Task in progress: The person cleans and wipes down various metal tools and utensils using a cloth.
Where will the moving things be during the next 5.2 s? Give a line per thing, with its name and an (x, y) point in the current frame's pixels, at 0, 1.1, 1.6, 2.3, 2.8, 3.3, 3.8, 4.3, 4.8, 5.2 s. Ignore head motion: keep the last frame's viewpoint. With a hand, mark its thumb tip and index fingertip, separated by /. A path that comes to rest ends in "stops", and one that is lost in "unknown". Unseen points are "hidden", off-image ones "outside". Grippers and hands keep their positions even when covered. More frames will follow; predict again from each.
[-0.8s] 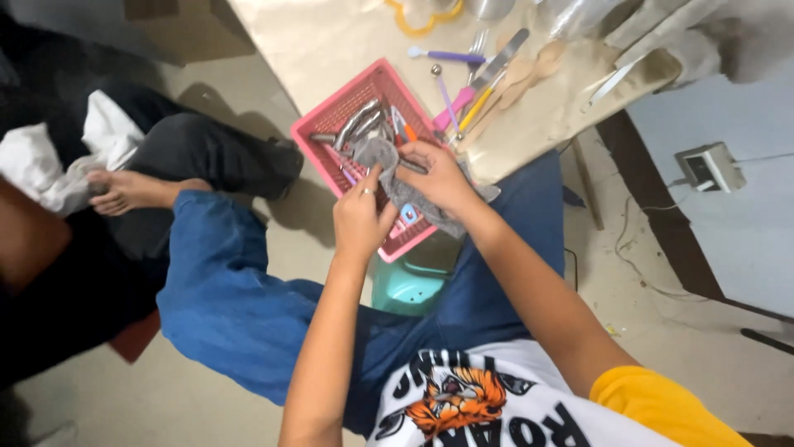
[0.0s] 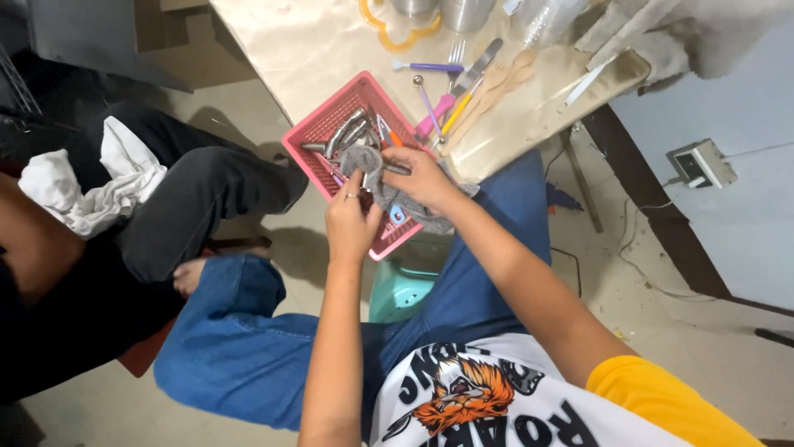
small metal piping tip: (395, 168) (349, 169) (362, 163) (367, 170) (366, 172) hidden hidden hidden hidden hidden
left hand: (376, 201)/(359, 170) (360, 174)/(338, 160) (371, 171)/(352, 156) (372, 185)/(368, 157) (371, 186)/(363, 161) (369, 191)/(364, 164) (375, 185)/(368, 158) stops
right hand: (379, 178)/(374, 162) (386, 170)/(380, 159) (390, 167)/(384, 134) (382, 188)/(383, 129) (380, 183)/(381, 137) (377, 176)/(376, 137) (393, 154)/(386, 134) (381, 163)/(384, 136) stops

